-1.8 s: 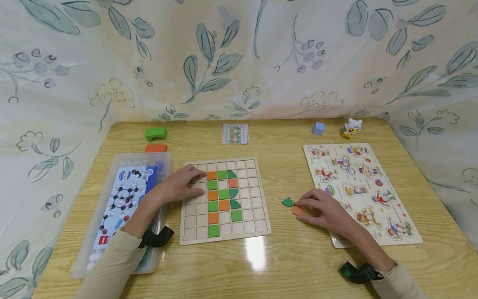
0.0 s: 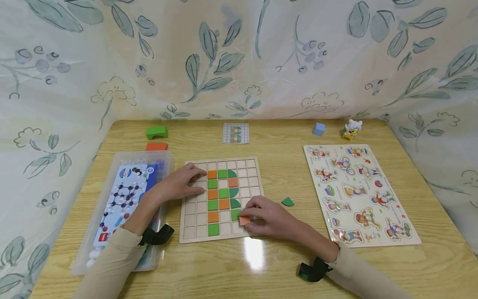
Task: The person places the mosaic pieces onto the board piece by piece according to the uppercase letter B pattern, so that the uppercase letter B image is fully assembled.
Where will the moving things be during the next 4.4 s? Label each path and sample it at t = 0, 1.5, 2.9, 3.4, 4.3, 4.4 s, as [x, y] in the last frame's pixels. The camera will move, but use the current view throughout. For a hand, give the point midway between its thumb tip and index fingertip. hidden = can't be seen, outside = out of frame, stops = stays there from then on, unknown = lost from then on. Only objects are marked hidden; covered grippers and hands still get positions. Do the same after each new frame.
orange square mosaic tile: [244, 220] [226, 227] stops
right hand: [244, 222] [225, 230] [225, 235] [280, 202] [288, 206] [288, 206]

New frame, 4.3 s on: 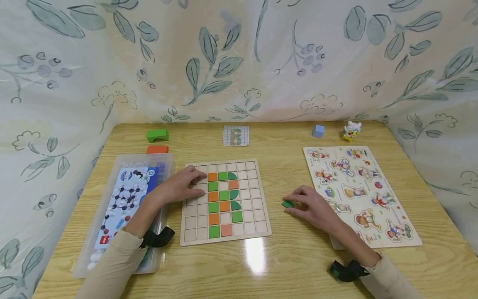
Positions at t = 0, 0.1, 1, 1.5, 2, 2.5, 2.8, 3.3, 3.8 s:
dark green quarter-circle mosaic tile: [288, 203] [288, 204] [250, 209] [248, 206] [245, 205] [236, 218] [236, 220] [239, 224] hidden
right hand: [288, 208] [288, 208] [249, 214] [247, 211] [246, 209] [238, 221] [237, 222] [238, 228] unknown

